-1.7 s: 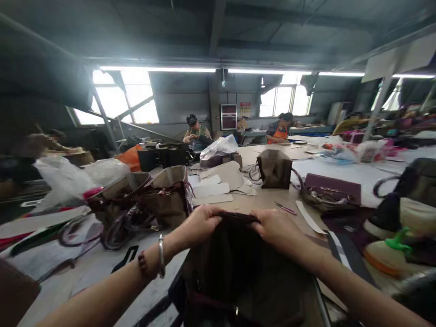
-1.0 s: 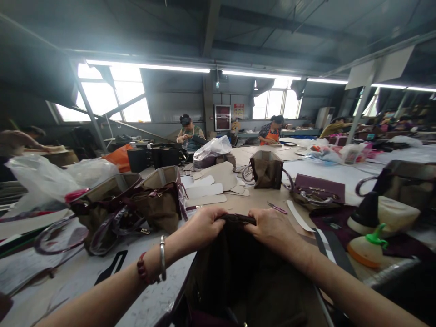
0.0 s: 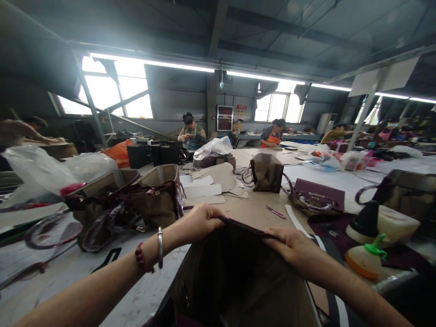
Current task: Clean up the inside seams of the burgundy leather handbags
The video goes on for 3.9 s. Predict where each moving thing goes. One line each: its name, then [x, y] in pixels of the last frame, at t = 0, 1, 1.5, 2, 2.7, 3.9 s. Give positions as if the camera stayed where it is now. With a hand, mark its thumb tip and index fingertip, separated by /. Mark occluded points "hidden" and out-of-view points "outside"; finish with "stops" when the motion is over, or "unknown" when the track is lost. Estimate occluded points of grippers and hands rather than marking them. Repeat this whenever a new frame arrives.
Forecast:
burgundy leather handbag with olive lining: [235, 277] [238, 293] [237, 287] [235, 282] [241, 271] [247, 265]
left hand: [223, 223]/[227, 227] [228, 227]/[234, 229] [225, 223]/[231, 226] [225, 223]/[231, 226] [236, 222]/[231, 231] [238, 218]/[236, 223]
right hand: [265, 238]/[262, 248] [253, 238]/[246, 227] [244, 229]/[239, 223] [246, 225]/[248, 225] [247, 224]/[250, 230] [251, 228]/[251, 225]

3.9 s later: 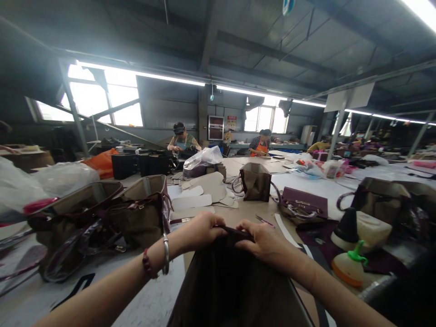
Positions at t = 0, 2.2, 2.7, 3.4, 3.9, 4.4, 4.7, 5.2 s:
burgundy leather handbag with olive lining: [233, 283] [254, 318] outside outside outside outside stops
left hand: [224, 232]/[223, 237] outside [173, 297]/[171, 317] [130, 309]/[150, 267] [235, 303]/[233, 303] [236, 299]/[229, 307] [234, 301]/[228, 311] [233, 308]/[225, 316]

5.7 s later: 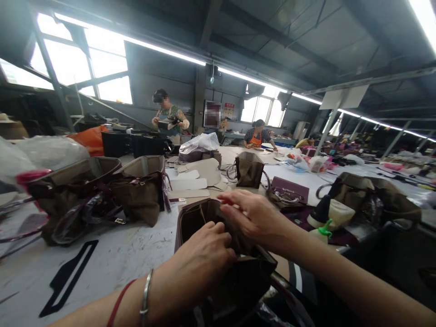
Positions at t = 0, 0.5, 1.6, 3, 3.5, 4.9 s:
burgundy leather handbag with olive lining: [228, 268] [219, 269] [218, 255] [210, 246] [209, 241] hidden
left hand: [233, 264]/[233, 268] [234, 237]/[229, 241] [236, 223]/[227, 229] [213, 209]/[207, 214] [212, 206]/[209, 213] unknown
right hand: [225, 209]/[217, 201] [249, 249]/[242, 248] [252, 240]/[251, 251] [235, 226]/[237, 237] [220, 213]/[224, 219] unknown

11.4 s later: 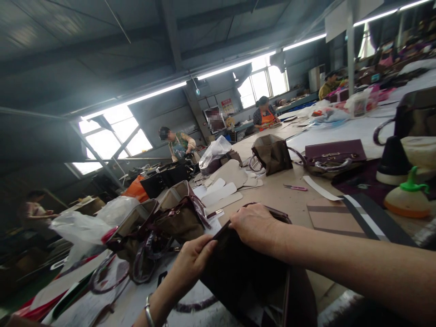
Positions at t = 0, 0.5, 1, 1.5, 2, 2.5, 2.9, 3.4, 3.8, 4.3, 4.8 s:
burgundy leather handbag with olive lining: [255, 277] [256, 276] [268, 275] [263, 274] [267, 271] [282, 276] [280, 279] [275, 280] [271, 277] [274, 280] [281, 277]
left hand: [217, 242]/[219, 252] [232, 244]/[237, 245] [235, 232]/[238, 241] [237, 233]/[243, 239] [250, 227]/[255, 228] [251, 233]/[258, 233] [252, 242]/[261, 240] [253, 242]/[262, 239] [255, 242]/[261, 241] [259, 232]/[262, 238] [263, 231]/[269, 238]
right hand: [237, 225]/[236, 229] [233, 225]/[239, 226] [248, 216]/[248, 215] [248, 215]/[249, 218] [248, 218]/[249, 218] [269, 224]/[265, 217] [265, 227]/[257, 226] [264, 225]/[260, 226] [265, 223]/[262, 225] [265, 228]/[259, 225] [282, 224]/[292, 233]

